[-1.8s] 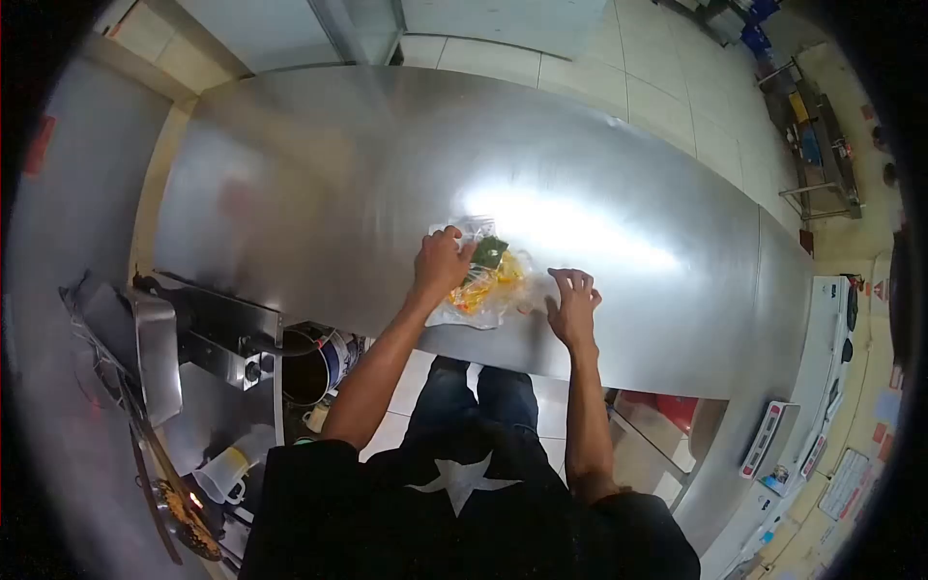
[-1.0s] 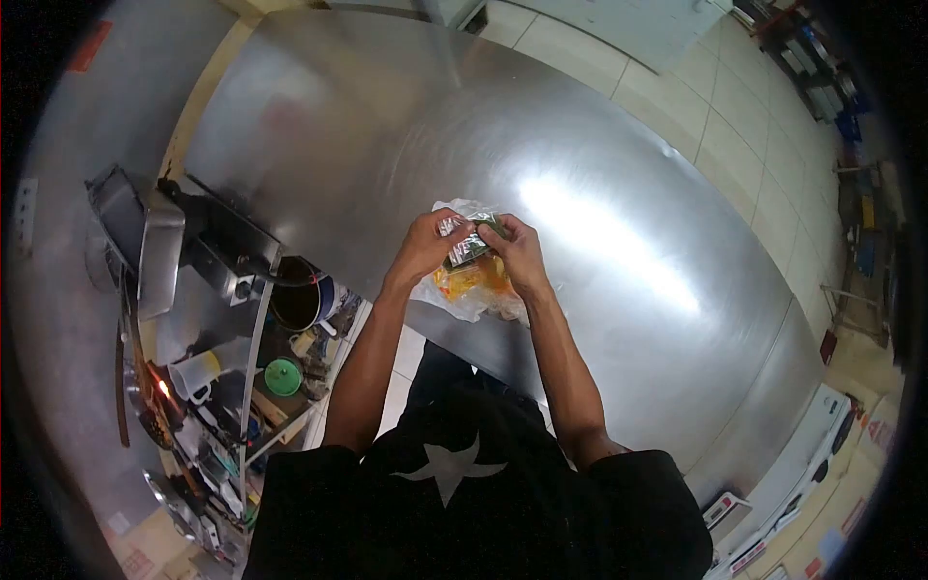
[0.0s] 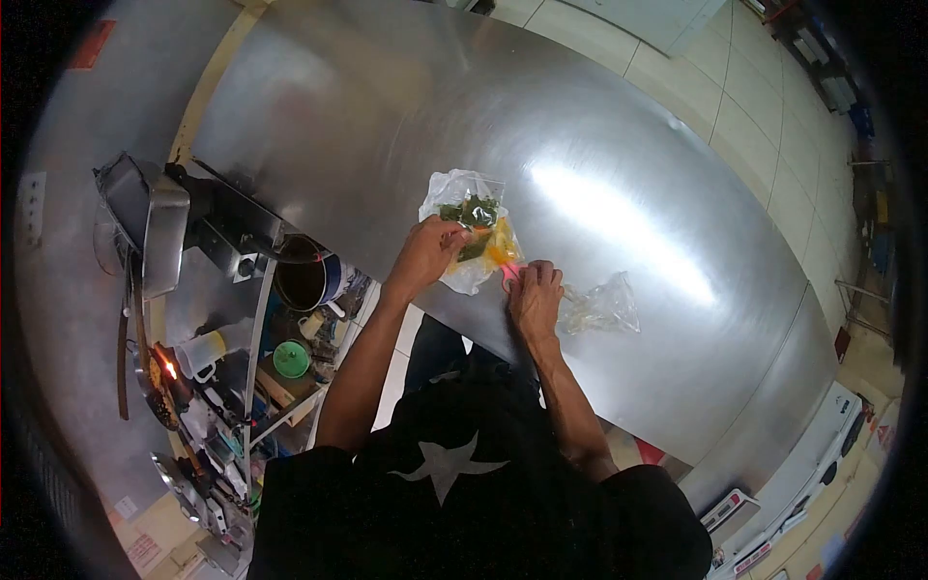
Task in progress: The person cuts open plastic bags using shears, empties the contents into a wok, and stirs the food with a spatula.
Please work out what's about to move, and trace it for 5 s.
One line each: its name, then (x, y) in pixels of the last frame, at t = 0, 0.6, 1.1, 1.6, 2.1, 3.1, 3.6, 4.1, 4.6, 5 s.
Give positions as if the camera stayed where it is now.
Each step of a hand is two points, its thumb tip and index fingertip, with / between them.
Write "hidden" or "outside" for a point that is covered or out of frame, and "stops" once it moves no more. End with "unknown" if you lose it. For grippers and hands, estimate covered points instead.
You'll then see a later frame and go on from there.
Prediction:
pink-handled scissors: (509, 270) (520, 310) (498, 288) (504, 274) (508, 266) (497, 124) (402, 141) (471, 218) (508, 233) (504, 261)
crumpled empty clear plastic bag: (600, 306) (600, 306) (600, 306) (600, 306) (600, 306) (497, 136) (402, 176) stops
small clear packet of green herbs: (470, 245) (468, 238) (485, 240) (496, 233) (497, 229) (485, 228) (460, 229) (459, 231) (487, 247) (506, 259)
left hand: (467, 239)/(459, 232) (477, 248)/(471, 243) (493, 241)/(487, 242) (502, 230)/(489, 235) (501, 236)/(488, 240) (463, 251)/(455, 242) (438, 239)/(431, 233) (455, 227)/(453, 214) (490, 218)/(479, 206) (465, 208)/(460, 208)
right hand: (516, 286)/(524, 275) (514, 334)/(520, 333) (525, 293)/(483, 313) (531, 274)/(505, 306) (526, 267)/(511, 296) (503, 131)/(508, 115) (410, 153)/(401, 133) (486, 228)/(482, 209) (508, 248)/(518, 231) (493, 272)/(512, 249)

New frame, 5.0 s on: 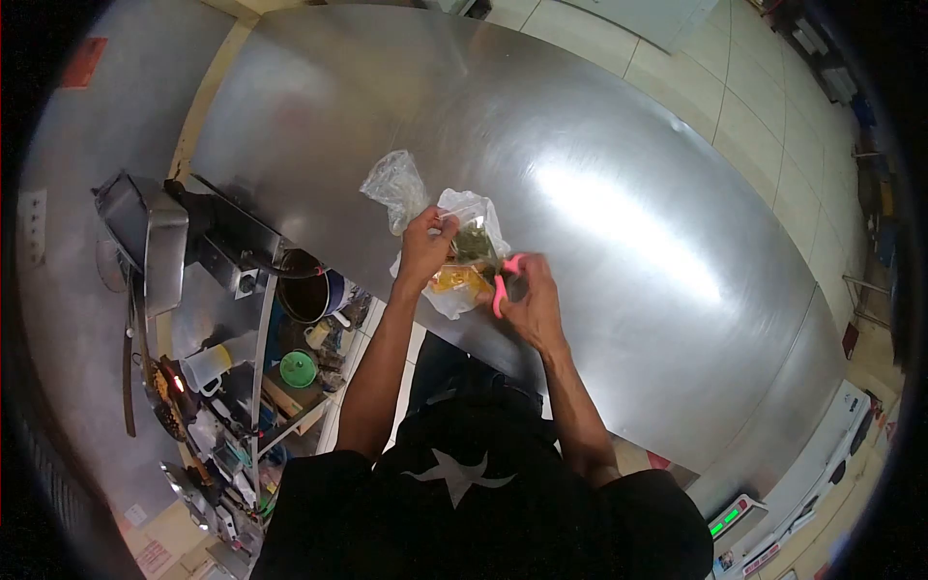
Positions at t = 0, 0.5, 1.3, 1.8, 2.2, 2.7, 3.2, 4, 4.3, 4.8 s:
pink-handled scissors: (500, 278) (465, 293) (484, 289) (492, 282) (518, 311) (551, 317) (525, 295) (483, 317) (473, 304) (487, 294)
small clear packet of green herbs: (465, 228) (457, 247) (470, 251) (478, 250) (488, 242) stops
small clear packet of green herbs: hidden hidden hidden hidden (457, 242) (457, 242) (457, 270) (432, 247) (473, 246) (460, 246)
left hand: (460, 224)/(455, 224) (451, 236)/(447, 235) (463, 256)/(459, 262) (474, 265)/(468, 273) (451, 243)/(436, 231) (440, 248)/(433, 245) (453, 272)/(453, 254) (434, 237)/(421, 243) (458, 258)/(447, 256) (462, 259)/(448, 241)
right hand: (489, 291)/(508, 266) (476, 288)/(441, 319) (482, 281)/(474, 309) (493, 272)/(474, 298) (524, 300)/(494, 341) (549, 320)/(523, 348) (489, 310)/(494, 296) (458, 332)/(454, 333) (459, 314)/(440, 334) (472, 303)/(467, 323)

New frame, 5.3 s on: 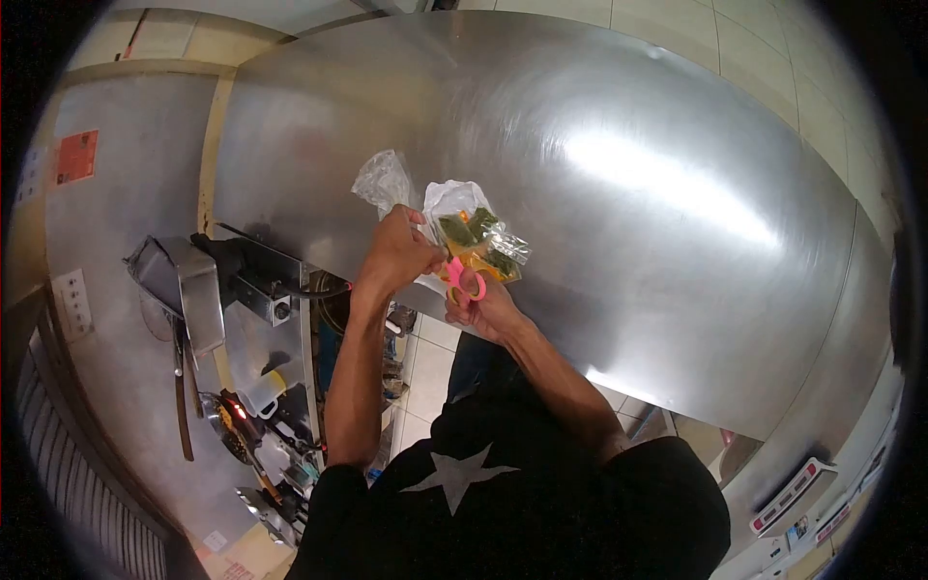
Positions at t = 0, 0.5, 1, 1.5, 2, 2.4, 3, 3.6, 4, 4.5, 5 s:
pink-handled scissors: (455, 268) (462, 298) (564, 252) (556, 267) (556, 267) (556, 267) (556, 267) hidden hidden hidden hidden
small clear packet of green herbs: (503, 254) (503, 254) (503, 254) (497, 252) (509, 264) (523, 270) (513, 272) (498, 279) (271, 464) (204, 460) (210, 435)
small clear packet of green herbs: (480, 222) (480, 222) (480, 222) (477, 224) (465, 229) (469, 227) (483, 224) (374, 297) (319, 475) (219, 492) (224, 449)
small clear packet of green herbs: (452, 229) (452, 222) (453, 228) (456, 214) (432, 213) hidden hidden hidden hidden hidden hidden
left hand: (440, 252)/(420, 224) (447, 252)/(437, 238) (445, 226)/(443, 227) (457, 209)/(464, 214) (421, 194)/(429, 203) (469, 245)/(459, 244) (475, 245)/(474, 234) (375, 302)/(379, 300) (308, 495)/(311, 487) (227, 498)/(231, 502) (223, 458)/(223, 460)
right hand: (469, 267)/(459, 301) (457, 318)/(466, 325) (572, 269)/(584, 266) (498, 258)/(509, 242) (510, 261)/(518, 248) (530, 265)/(533, 256) (525, 264)/(518, 253) (523, 252)/(522, 236) (260, 459)/(261, 452) (200, 455)/(200, 451) (209, 433)/(205, 429)

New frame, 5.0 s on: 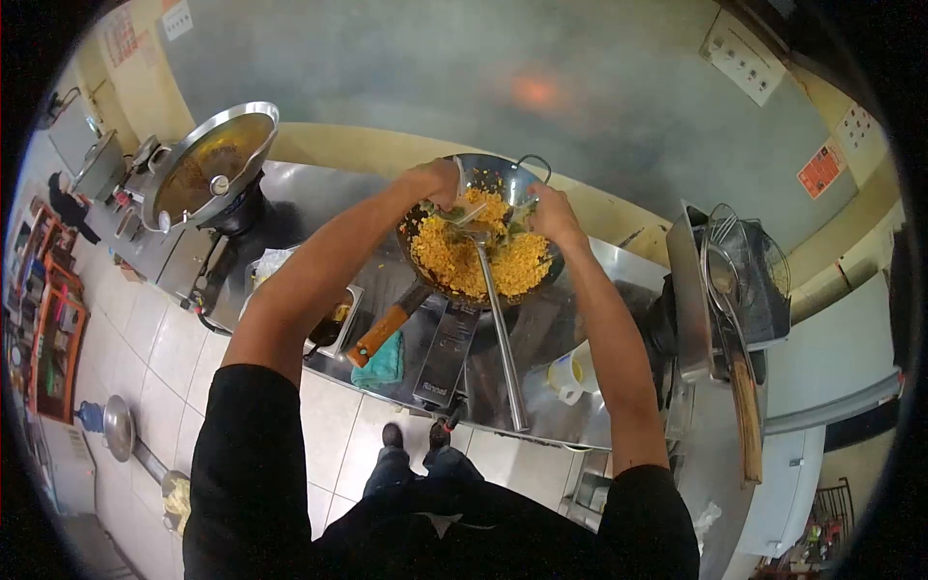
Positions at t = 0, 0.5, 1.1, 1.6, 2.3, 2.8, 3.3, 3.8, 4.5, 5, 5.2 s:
small clear packet of green herbs: (519, 212) (511, 234) (518, 238) (520, 234) (526, 238) (525, 225) (268, 241) hidden hidden hidden hidden
small clear packet of green herbs: (454, 206) (456, 205) (456, 199) (459, 192) (478, 204) (453, 197) (242, 230) (239, 225) (398, 196) (514, 190) (522, 193)
left hand: (446, 209)/(434, 200) (451, 211)/(445, 190) (447, 197)/(444, 186) (447, 196)/(447, 193) (478, 198)/(482, 188) (449, 185)/(450, 184) (245, 220)/(243, 211) (230, 193)/(250, 202) (456, 144)/(438, 154) (504, 185)/(507, 170) (507, 183)/(511, 181)
right hand: (526, 214)/(532, 205) (522, 238)/(530, 223) (528, 223)/(533, 222) (530, 219)/(533, 220) (531, 222)/(540, 220) (528, 214)/(530, 200) (264, 235)/(264, 234) (245, 224)/(240, 230) (526, 211)/(541, 211) (521, 205)/(534, 190) (519, 207)/(539, 180)

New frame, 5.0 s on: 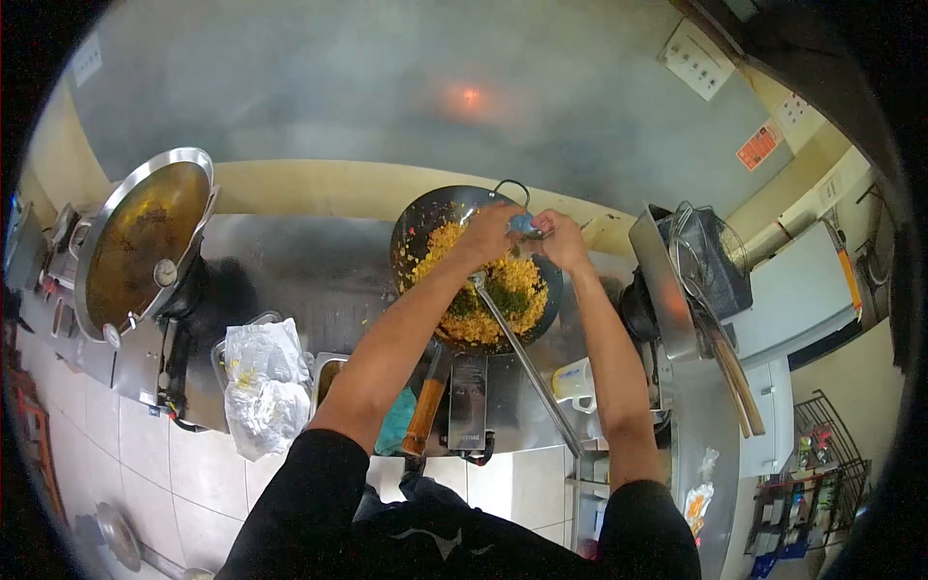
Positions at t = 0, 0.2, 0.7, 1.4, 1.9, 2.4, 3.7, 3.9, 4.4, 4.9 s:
long metal spatula: (518, 348) (518, 348) (523, 357) (572, 281) (571, 291) (598, 249) (531, 277) (540, 266) (522, 335) (539, 322)
left hand: (515, 230)/(517, 214) (516, 227)/(520, 224) (518, 241)/(517, 241) (247, 370)/(250, 371) (416, 413)/(406, 417) (438, 408)/(436, 411) (441, 411)/(433, 417) (441, 412)/(436, 417) (465, 421)/(459, 426) (482, 429)/(475, 433)
right hand: (529, 246)/(538, 228) (529, 250)/(542, 217) (523, 403)/(545, 369) (632, 331)/(639, 331) (616, 289)/(629, 291) (642, 257)/(653, 252) (565, 274)/(571, 291) (567, 275)/(571, 272) (544, 365)/(549, 366) (581, 352)/(587, 353)

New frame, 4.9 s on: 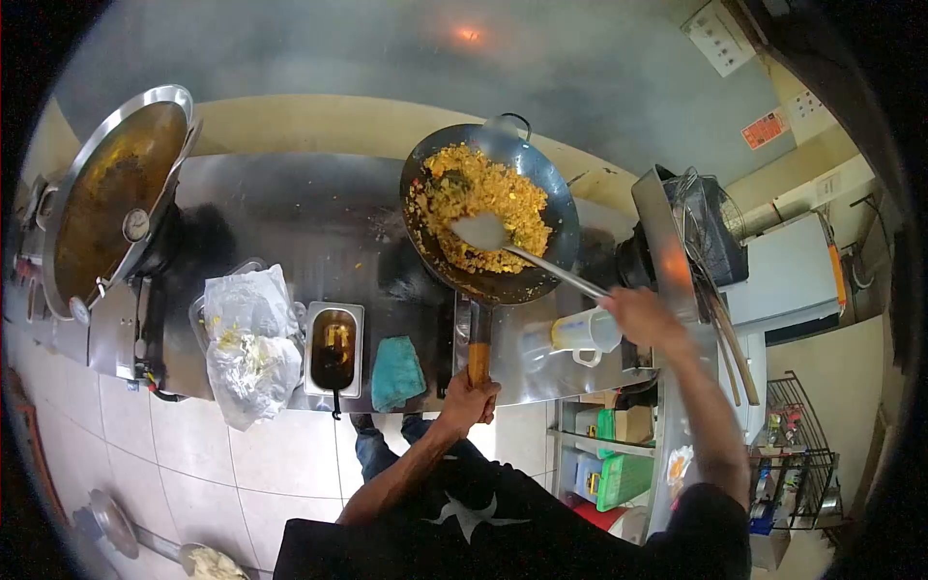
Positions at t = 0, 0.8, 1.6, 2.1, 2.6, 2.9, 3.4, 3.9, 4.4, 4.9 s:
long metal spatula: (557, 271) (513, 246) (550, 286) (599, 213) (584, 108) (557, 83) (524, 123) (569, 91) (594, 107) (586, 147)
left hand: (499, 384)/(491, 389) (490, 387)/(483, 388) (489, 384)/(484, 384) (476, 381)/(467, 378) (469, 381)/(457, 379) (465, 382)/(456, 377) stops
right hand: (607, 306)/(610, 308) (553, 299)/(562, 302) (597, 310)/(614, 322) (648, 242)/(663, 241) (617, 110)/(623, 102) (586, 78)/(588, 67) (549, 103)/(542, 92) (598, 73)/(601, 62) (611, 97)/(617, 82) (608, 127)/(619, 124)

